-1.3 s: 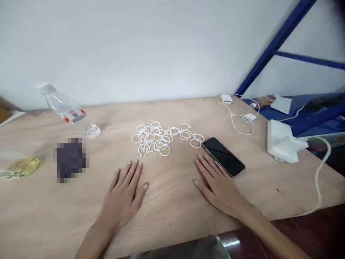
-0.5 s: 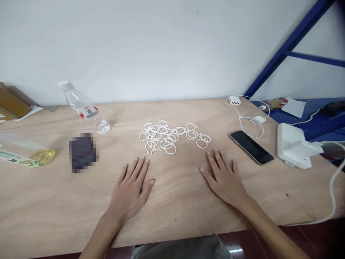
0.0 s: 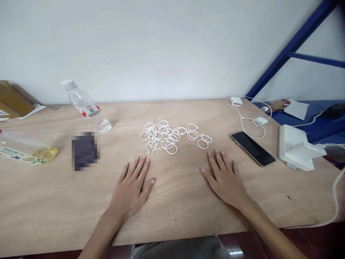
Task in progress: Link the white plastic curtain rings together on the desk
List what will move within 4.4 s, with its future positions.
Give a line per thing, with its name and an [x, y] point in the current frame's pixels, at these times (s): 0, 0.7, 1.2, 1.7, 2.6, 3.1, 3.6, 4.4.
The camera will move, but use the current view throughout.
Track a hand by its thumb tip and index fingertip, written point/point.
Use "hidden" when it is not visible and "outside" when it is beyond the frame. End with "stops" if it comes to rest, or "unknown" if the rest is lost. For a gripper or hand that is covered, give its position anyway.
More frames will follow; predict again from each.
white plastic curtain ring: [172, 148] [171, 149] [177, 143] [171, 151] [170, 151] [166, 155] [167, 161] [158, 174]
right hand: [204, 169]/[209, 153] [170, 153]/[170, 155] [181, 141]/[181, 147] [174, 147]/[174, 154] [171, 150]/[168, 149] [172, 150]/[165, 153] [167, 143]/[164, 143] [163, 159]/[160, 157]

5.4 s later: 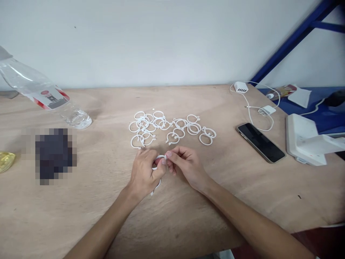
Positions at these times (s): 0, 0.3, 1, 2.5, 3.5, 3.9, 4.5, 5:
white plastic curtain ring: [160, 160] [162, 161] [168, 167] stops
white plastic curtain ring: [172, 138] [171, 140] [165, 153] [185, 178] stops
white plastic curtain ring: [179, 133] [179, 133] [179, 133] [162, 144] [158, 158] [156, 165] [156, 167] [156, 167]
white plastic curtain ring: hidden hidden hidden hidden [144, 140] [144, 140] [153, 137] [157, 159]
left hand: [164, 156]/[156, 168] [164, 159]/[164, 160] [164, 155]/[165, 148] [160, 151]/[154, 136] [162, 155]/[161, 162] [161, 157]/[153, 171] [164, 156]/[159, 144] [162, 155]/[160, 163]
right hand: [166, 151]/[170, 161] [168, 148]/[163, 138] [170, 155]/[170, 152] [166, 147]/[163, 149] [165, 151]/[159, 158] [162, 152]/[165, 167] [160, 139]/[159, 138] [169, 149]/[165, 158]

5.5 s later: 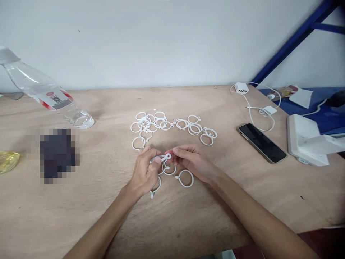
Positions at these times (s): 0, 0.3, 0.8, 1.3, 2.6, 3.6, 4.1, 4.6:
white plastic curtain ring: [160, 158] [160, 160] [168, 173] [170, 182] stops
white plastic curtain ring: [139, 143] [139, 143] [139, 143] [163, 137] [164, 160] [165, 163] hidden hidden
white plastic curtain ring: hidden hidden hidden [143, 135] [143, 135] [143, 135] [140, 134] [166, 158]
left hand: [159, 154]/[163, 161] [163, 156]/[163, 165] [177, 171]/[174, 159] [164, 154]/[157, 167] [168, 159]/[164, 160] [169, 161]/[167, 165] [169, 167]/[168, 170] [163, 154]/[158, 147]
right hand: [173, 149]/[167, 156] [169, 155]/[167, 157] [141, 140]/[152, 147] [163, 138]/[164, 142] [170, 160]/[169, 156] [166, 139]/[166, 150] [143, 140]/[149, 143] [172, 156]/[172, 157]

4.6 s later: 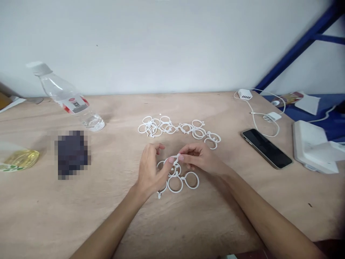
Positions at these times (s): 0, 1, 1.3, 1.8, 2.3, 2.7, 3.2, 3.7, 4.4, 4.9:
white plastic curtain ring: [172, 160] [170, 162] [177, 164] [181, 167] stops
white plastic curtain ring: hidden hidden hidden [167, 135] [170, 147] [170, 151] [171, 151] [172, 150] [179, 149] [172, 152]
white plastic curtain ring: hidden hidden hidden [157, 140] [157, 143] [166, 148] [169, 147] [162, 150] [148, 140] [154, 141]
white plastic curtain ring: hidden hidden hidden hidden hidden hidden hidden [160, 152] [141, 141] [153, 143]
left hand: [170, 156]/[164, 149] [174, 162]/[171, 163] [178, 162]/[177, 158] [158, 147]/[159, 159] [163, 149]/[164, 153] [166, 152]/[167, 156] [170, 153]/[172, 157] [166, 151]/[166, 154] [148, 139]/[147, 141] [161, 150]/[168, 149]
right hand: [177, 157]/[178, 159] [168, 140]/[168, 144] [153, 138]/[154, 138] [168, 134]/[170, 141] [173, 141]/[176, 149] [168, 146]/[174, 154] [168, 144]/[170, 153] [170, 147]/[177, 156] [181, 138]/[185, 150] [172, 148]/[177, 158]

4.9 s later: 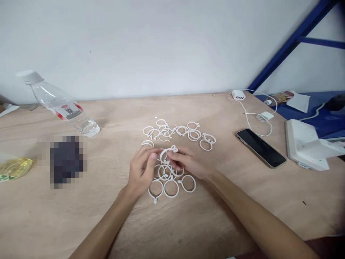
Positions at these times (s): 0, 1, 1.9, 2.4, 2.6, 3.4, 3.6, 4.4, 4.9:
white plastic curtain ring: [168, 155] [158, 158] [171, 187] stops
white plastic curtain ring: [160, 154] [160, 154] [160, 154] [158, 154] [157, 155] [157, 159] [154, 161] hidden hidden
left hand: [155, 154]/[162, 153] [158, 157]/[157, 167] [145, 148]/[154, 149] [149, 148]/[154, 149] [154, 150]/[158, 146] [161, 155]/[155, 166] [158, 155]/[150, 167] [119, 142]/[132, 142] [131, 142]/[142, 142]
right hand: [166, 151]/[172, 162] [164, 158]/[161, 153] [171, 154]/[170, 158] [164, 152]/[166, 158] [162, 153]/[165, 159] [166, 148]/[164, 158] [164, 151]/[162, 159] [153, 154]/[146, 152] [146, 155]/[148, 157]

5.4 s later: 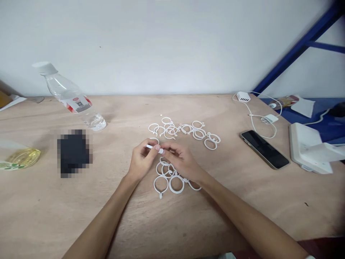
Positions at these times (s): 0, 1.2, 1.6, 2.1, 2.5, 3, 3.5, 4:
white plastic curtain ring: [154, 147] [154, 155] [165, 159] stops
white plastic curtain ring: [154, 142] [154, 142] [154, 142] [145, 142] [137, 142] [142, 141] [155, 151] [154, 152]
white plastic curtain ring: hidden hidden hidden hidden hidden [157, 137] [161, 146] [161, 146]
left hand: [160, 144]/[158, 149] [161, 150]/[159, 160] unknown
right hand: [160, 150]/[153, 148] [161, 151]/[156, 149] [165, 153]/[163, 158] [153, 145]/[158, 148] [148, 138]/[142, 133] [152, 139]/[152, 144] [167, 145]/[169, 153] [162, 148]/[167, 160]

